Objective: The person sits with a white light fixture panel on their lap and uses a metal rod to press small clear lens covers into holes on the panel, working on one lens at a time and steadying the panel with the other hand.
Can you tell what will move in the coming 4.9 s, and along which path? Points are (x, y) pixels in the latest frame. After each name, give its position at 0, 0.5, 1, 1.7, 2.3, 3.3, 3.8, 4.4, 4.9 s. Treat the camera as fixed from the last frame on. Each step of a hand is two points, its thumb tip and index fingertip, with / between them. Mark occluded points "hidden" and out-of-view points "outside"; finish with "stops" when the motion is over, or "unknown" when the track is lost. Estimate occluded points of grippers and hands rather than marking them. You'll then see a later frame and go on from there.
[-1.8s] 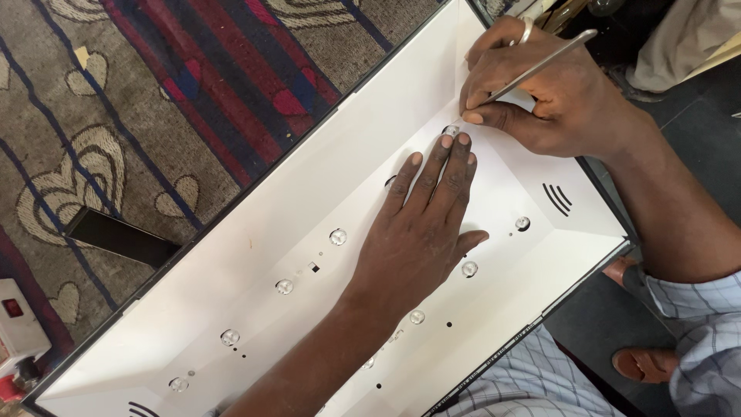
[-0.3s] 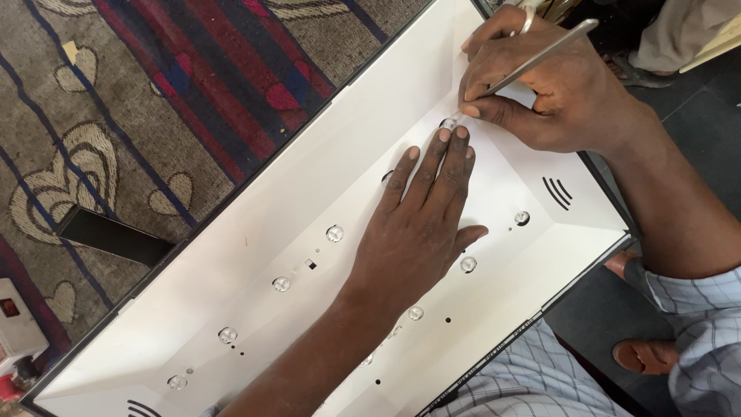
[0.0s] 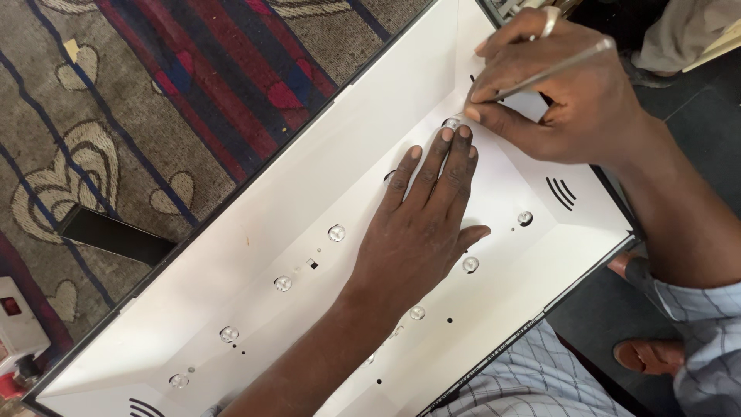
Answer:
metal scalpel-like rod tool: (537, 78) (543, 87) (547, 85) (545, 91) (545, 120) (524, 125) (530, 126) (522, 134) (525, 138)
left hand: (490, 234)/(467, 154) (487, 232)/(464, 150) (486, 232)/(462, 153) (485, 233)/(462, 152) (463, 207)/(453, 151) (444, 199)/(427, 143) (445, 198)/(428, 135) (445, 200)/(430, 138) (447, 201)/(430, 145)
right hand: (469, 111)/(481, 101) (470, 110)/(481, 103) (470, 110)/(483, 100) (469, 111)/(483, 102) (475, 122)/(485, 109) (463, 125)/(473, 116) stops

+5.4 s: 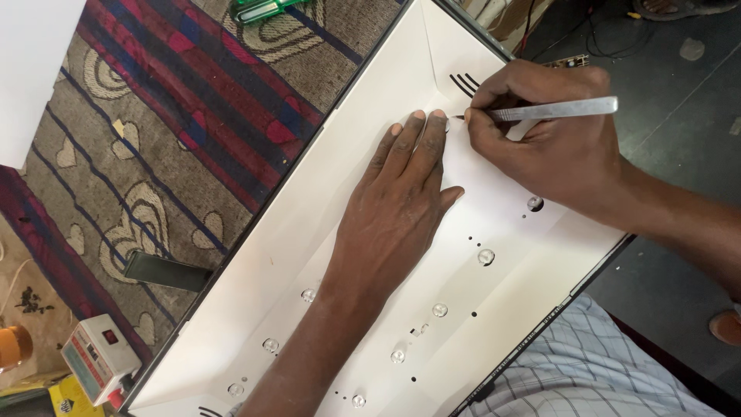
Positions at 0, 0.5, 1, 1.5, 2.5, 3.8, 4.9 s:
metal scalpel-like rod tool: (537, 111) (529, 138) (530, 142) (525, 158) (528, 164) (582, 110) (572, 135)
left hand: (462, 192)/(436, 136) (461, 192)/(436, 138) (462, 192)/(436, 140) (461, 195)/(437, 137) (463, 193)/(439, 137) (471, 193)/(454, 122) (471, 194)/(457, 121)
right hand: (470, 111)/(482, 106) (471, 117)/(475, 105) (475, 116)/(480, 109) (480, 118)/(479, 120) (481, 122)/(480, 124) (524, 130)/(514, 111) (518, 148)/(505, 125)

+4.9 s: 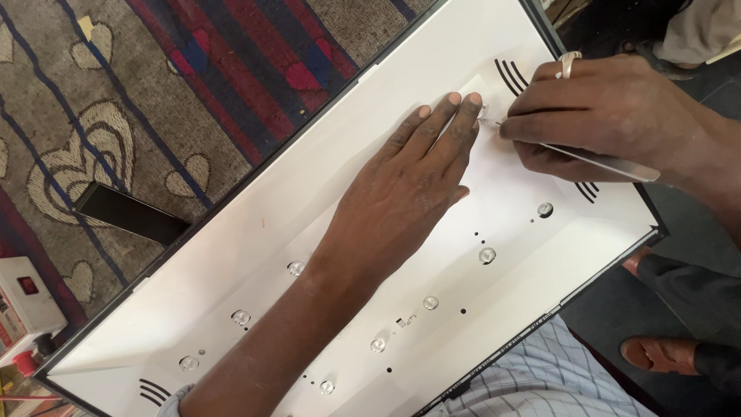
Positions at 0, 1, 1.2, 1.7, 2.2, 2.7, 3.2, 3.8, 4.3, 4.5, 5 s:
metal scalpel-like rod tool: (574, 154) (570, 154) (570, 154) (571, 154) (576, 149) (577, 140) (577, 137) (531, 121) (544, 121) (526, 138) (677, 69)
left hand: (469, 194)/(472, 118) (467, 195)/(468, 121) (466, 194)/(467, 122) (464, 195)/(465, 124) (465, 194)/(465, 123) (464, 195)/(459, 129) (462, 196)/(457, 131) (455, 197)/(451, 135) (466, 198)/(463, 133) (465, 210)/(462, 153) (458, 257)/(464, 179)
right hand: (520, 158)/(514, 133) (518, 158)/(512, 134) (518, 155)/(514, 133) (521, 162)/(510, 134) (522, 158)/(511, 130) (521, 146)/(512, 127) (520, 142)/(515, 124) (493, 128)/(486, 97) (508, 120)/(502, 96) (504, 135)/(490, 112) (626, 65)/(632, 33)

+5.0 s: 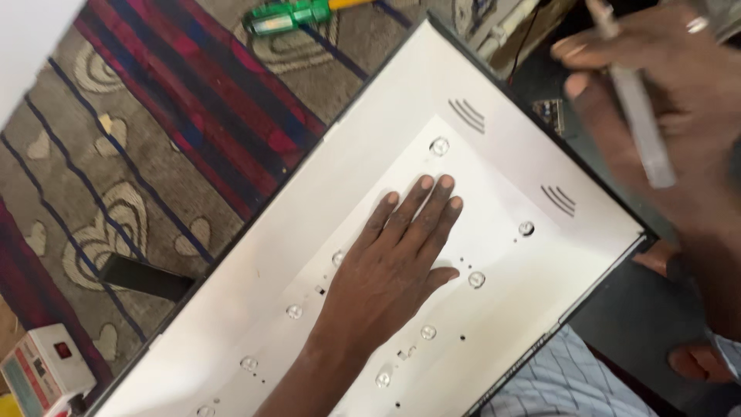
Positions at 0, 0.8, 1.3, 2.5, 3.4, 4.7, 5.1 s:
metal scalpel-like rod tool: (628, 83) (631, 158) (646, 228) (642, 193) (600, 203) (604, 201) (606, 196)
left hand: (459, 280)/(452, 205) (534, 383)/(519, 290) (550, 374)/(529, 306) (470, 295)/(489, 254) (479, 281)/(504, 226) (485, 282)/(505, 227) (488, 284)/(508, 225)
right hand: (580, 85)/(578, 58) (608, 191)/(588, 162) (581, 225)/(574, 197) (570, 231)/(555, 208) (567, 234)/(536, 217) (561, 229)/(533, 208) (550, 228)/(540, 208)

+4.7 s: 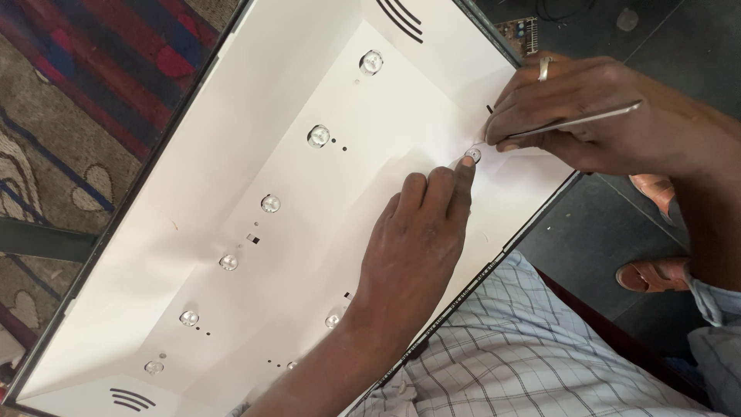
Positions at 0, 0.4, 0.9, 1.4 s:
left hand: (439, 218)/(458, 158) (442, 219)/(461, 156) (474, 218)/(466, 151) (471, 220)/(462, 153)
right hand: (516, 157)/(489, 137) (504, 157)/(495, 135) (502, 155)/(498, 139) (497, 153)/(494, 144)

